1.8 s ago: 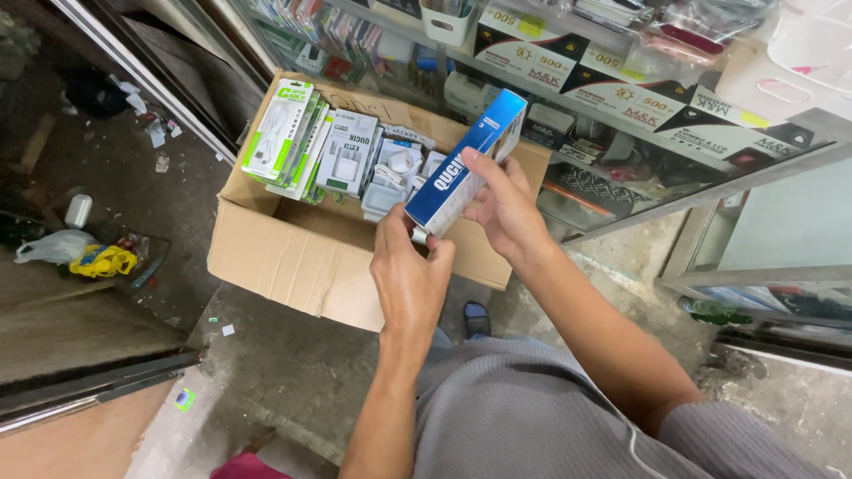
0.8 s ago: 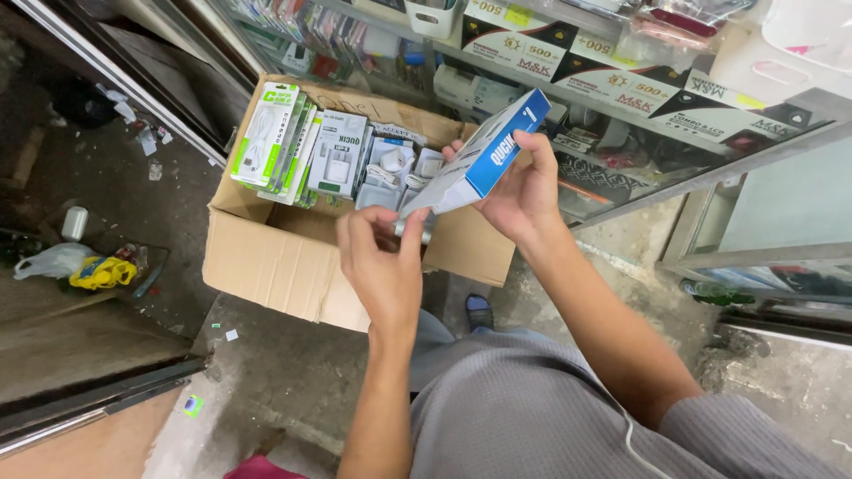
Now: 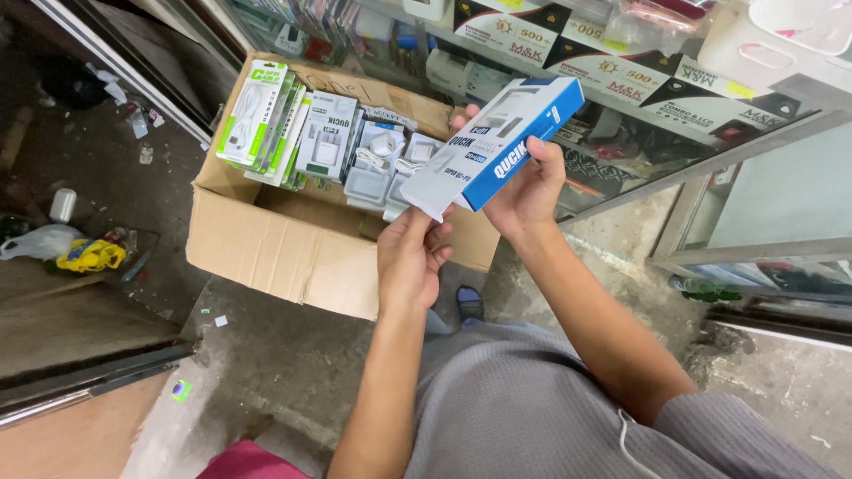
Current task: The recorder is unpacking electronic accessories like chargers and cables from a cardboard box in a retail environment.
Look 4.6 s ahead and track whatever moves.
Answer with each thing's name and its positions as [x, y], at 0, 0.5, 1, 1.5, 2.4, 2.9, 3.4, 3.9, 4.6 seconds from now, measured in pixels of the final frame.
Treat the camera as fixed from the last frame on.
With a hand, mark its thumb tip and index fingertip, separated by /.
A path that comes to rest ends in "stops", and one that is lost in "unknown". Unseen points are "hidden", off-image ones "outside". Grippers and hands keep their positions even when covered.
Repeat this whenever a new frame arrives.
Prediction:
blue and white QUCIK charger box: [498, 144] [506, 150] [482, 162] [499, 155] [487, 140] [467, 140] [467, 128] [465, 120] [463, 115]
white plastic tray of blue charger box: hidden hidden hidden hidden [422, 218] [402, 231] [404, 229] [407, 226] [421, 220]
white wall charger plug: [520, 96] [527, 105] [508, 125] [520, 122] hidden hidden [417, 216] [418, 203] [423, 199]
coiled white USB cable: hidden hidden hidden hidden [423, 219] [395, 239] [397, 245] [400, 242] [415, 238]
left hand: [426, 204]/[439, 201] [431, 215]/[451, 223] [432, 216]/[439, 205] [432, 224]/[444, 213] [411, 210]/[413, 182] [389, 226]/[388, 194] [388, 236]/[384, 197] [395, 232]/[385, 195] [381, 219]/[346, 195]
right hand: [533, 141]/[491, 100] [543, 154]/[498, 102] [569, 143]/[485, 113] [580, 113]/[503, 97] [550, 101]/[488, 87] [483, 129]/[461, 130] [468, 140]/[454, 135] [486, 118]/[463, 119] [478, 108]/[463, 114]

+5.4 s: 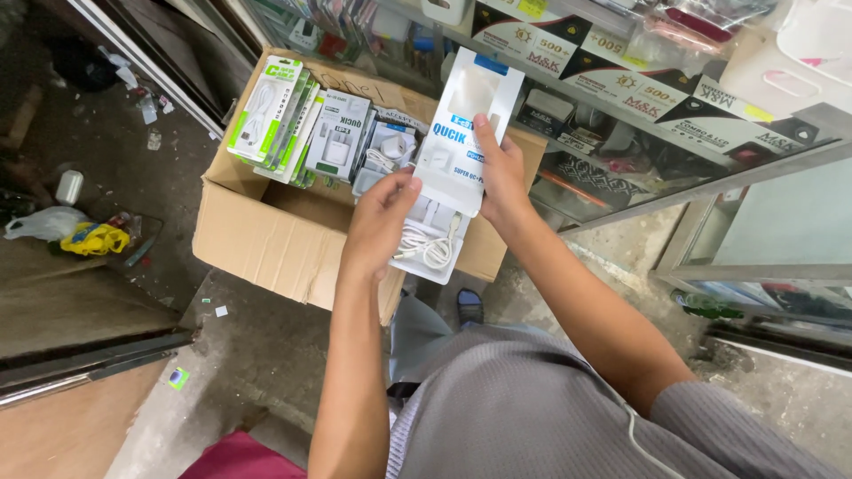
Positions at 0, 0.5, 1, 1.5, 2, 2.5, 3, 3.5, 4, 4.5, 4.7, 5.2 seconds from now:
blue and white QUCIK charger box: [469, 130] [487, 111] [488, 113] [447, 190] [452, 195] [458, 192] [440, 185] [426, 180] [464, 167] [457, 165] [453, 165] [442, 180]
white plastic tray of blue charger box: [433, 232] [441, 230] [407, 239] [414, 194] [424, 200] [430, 199] [467, 195] [447, 195] [441, 182] [430, 176] [428, 179] [420, 190]
white wall charger plug: [437, 206] [447, 199] [402, 206] [402, 160] [413, 176] [408, 176] [397, 174] hidden hidden hidden hidden hidden
coiled white USB cable: [426, 246] [436, 260] [400, 276] [426, 228] [437, 240] [440, 237] [482, 241] [468, 235] [460, 225] [455, 220] [448, 220] [414, 207]
left hand: [415, 183]/[425, 179] [435, 237]/[422, 188] [393, 250]/[380, 203] [410, 205]/[380, 167] [441, 195]/[387, 167] [429, 185]/[393, 172] [415, 190]/[378, 158] [411, 210]/[410, 176] [450, 244]/[448, 214] [447, 227]/[442, 217] [435, 219]/[430, 213] [393, 200]/[386, 195]
right hand: [482, 118]/[467, 125] [509, 97]/[484, 105] [502, 101]/[491, 102] [457, 184]/[448, 172] [447, 207]/[456, 176] [453, 205]/[464, 175] [498, 190]/[463, 166] [478, 188]/[448, 170] [470, 180]/[466, 159] [465, 173]/[460, 155] [460, 177]/[457, 154] [446, 187]/[445, 164]

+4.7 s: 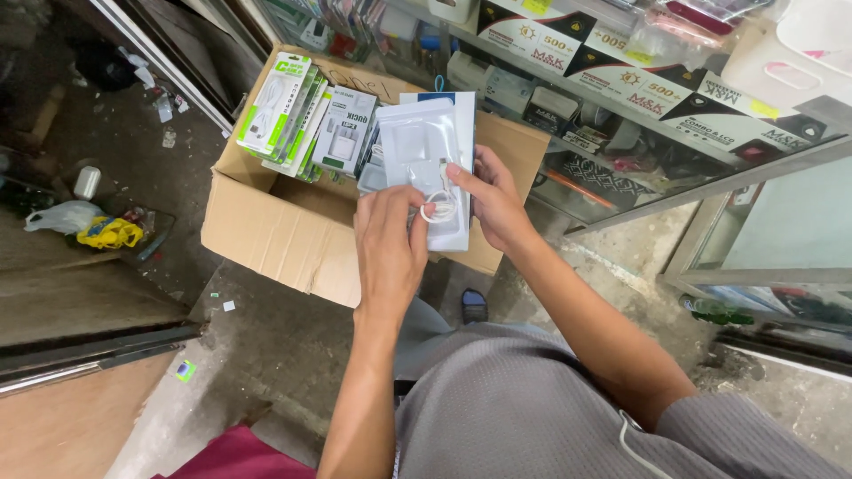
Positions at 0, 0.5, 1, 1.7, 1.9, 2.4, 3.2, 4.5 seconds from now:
blue and white QUCIK charger box: [449, 157] [437, 172] [436, 173] [426, 156] [419, 153] [404, 159] [408, 166] [400, 165]
white plastic tray of blue charger box: [423, 170] [415, 181] [419, 181] [406, 162] [396, 159] [385, 161] [401, 171] [386, 169]
coiled white USB cable: [438, 209] [407, 197] [386, 189] [361, 170] [355, 170] [362, 164] [388, 167] [391, 191]
left hand: [426, 208]/[420, 201] [385, 189]/[379, 185] [355, 165]/[360, 168] [337, 144]/[358, 144] [334, 143]/[353, 144] [346, 164]/[351, 151] [381, 184]/[375, 146] [342, 146]/[344, 124]
right hand: [454, 168]/[453, 146] [441, 178]/[441, 156] [446, 178]/[444, 157] [433, 161]/[437, 142] [422, 158]/[430, 142] [406, 162]/[417, 149] [429, 171]/[427, 156] [414, 168]/[414, 155]

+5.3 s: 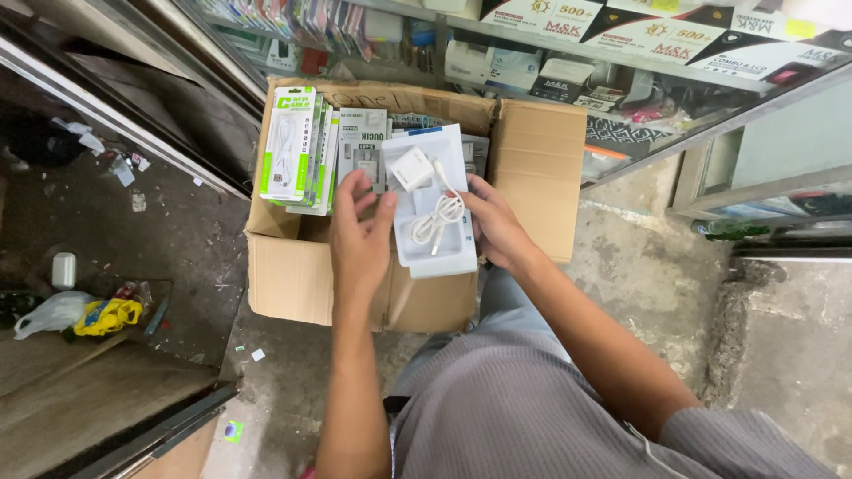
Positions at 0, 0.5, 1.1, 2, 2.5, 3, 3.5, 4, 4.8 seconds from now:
blue and white QUCIK charger box: [435, 197] [384, 203] [404, 192] [447, 177] [446, 187] stops
white plastic tray of blue charger box: [426, 198] [382, 199] [399, 187] [446, 169] [441, 172] [443, 168] [445, 170] stops
white wall charger plug: [411, 169] [371, 174] [399, 166] [446, 159] [437, 152] [444, 150] hidden hidden hidden
coiled white USB cable: [438, 218] [382, 223] [404, 202] [433, 202] [432, 182] [434, 174] [434, 174] [437, 176] [439, 178]
left hand: [391, 197]/[361, 171] [403, 238]/[345, 190] [401, 220]/[377, 189] [442, 205]/[422, 182] [438, 206]/[432, 189] [438, 205]/[427, 181] [429, 205]/[423, 179] [443, 208]/[434, 194] [434, 208]/[427, 187]
right hand: [453, 191]/[446, 182] [406, 200]/[402, 186] [423, 184]/[417, 182] [434, 200]/[460, 165] [445, 184]/[444, 170] [444, 191]/[444, 161] [446, 175]/[439, 150] [458, 174]/[444, 151] [460, 179]/[446, 146]

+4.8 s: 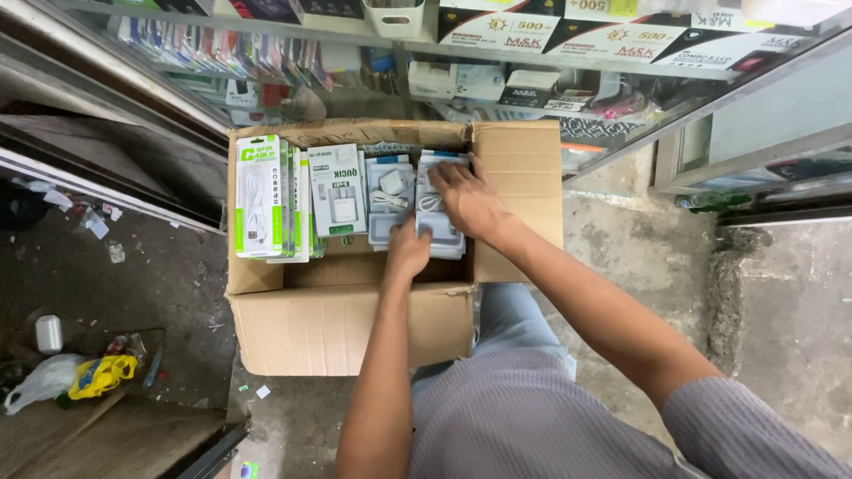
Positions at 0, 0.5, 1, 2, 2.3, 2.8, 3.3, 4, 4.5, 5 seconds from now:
green and white QUCIK charger box: [338, 190] [338, 190] [342, 194] [347, 208] [408, 202] [505, 216] [562, 243] [563, 275] [555, 236] [583, 224]
left hand: [428, 229]/[418, 208] [429, 220]/[404, 208] [355, 234]/[338, 235] [371, 242]/[372, 236] [438, 250]/[417, 234] [530, 273]/[478, 231] [559, 253]/[499, 227] [553, 266]/[527, 233] [530, 263]/[489, 257] [566, 276]/[534, 264]
right hand: [452, 200]/[433, 169] [443, 201]/[432, 168] [376, 230]/[376, 209] [379, 216]/[384, 207] [409, 232]/[422, 196] [500, 256]/[496, 174] [540, 284]/[555, 181] [564, 244]/[503, 211] [577, 189]/[505, 200] [567, 163]/[517, 178]

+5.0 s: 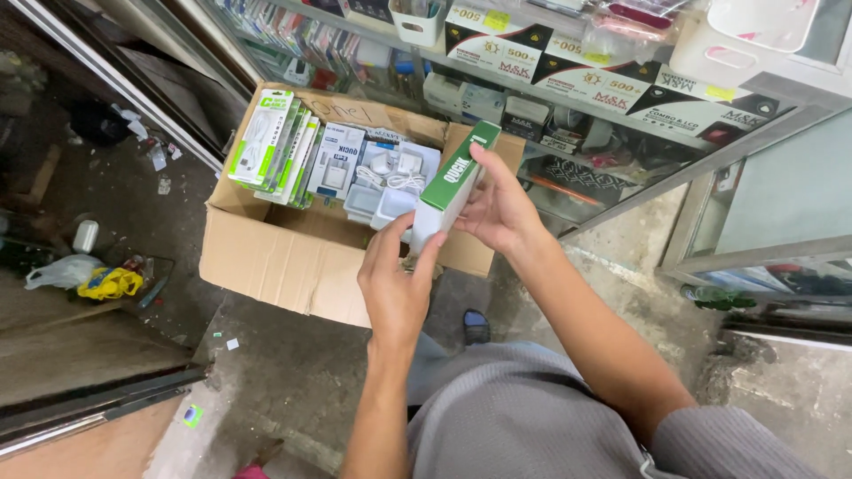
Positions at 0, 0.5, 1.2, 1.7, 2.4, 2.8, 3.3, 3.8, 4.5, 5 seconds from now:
green and white QUCIK charger box: [454, 186] [456, 177] [469, 174] [445, 177] [475, 164] [464, 165] [463, 169] [451, 176] [476, 170] [479, 161]
white tray with cable of green charger box: hidden hidden hidden hidden hidden hidden [438, 248] [411, 240] [427, 236] [426, 250]
left hand: [440, 236]/[413, 215] [425, 237]/[402, 216] [456, 238]/[418, 209] [418, 230]/[402, 214] [422, 228]/[452, 234] [430, 223]/[433, 215] [419, 252]/[423, 236] [397, 243]/[392, 237] [389, 255]/[402, 226] [421, 248]/[406, 218]
right hand: [480, 149]/[453, 165] [472, 149]/[461, 148] [494, 138]/[470, 160] [491, 140]/[436, 149] [531, 144]/[472, 129] [523, 146]/[461, 137] [517, 140]/[445, 122] [470, 169]/[449, 154] [506, 149]/[481, 135] [500, 153]/[479, 147]

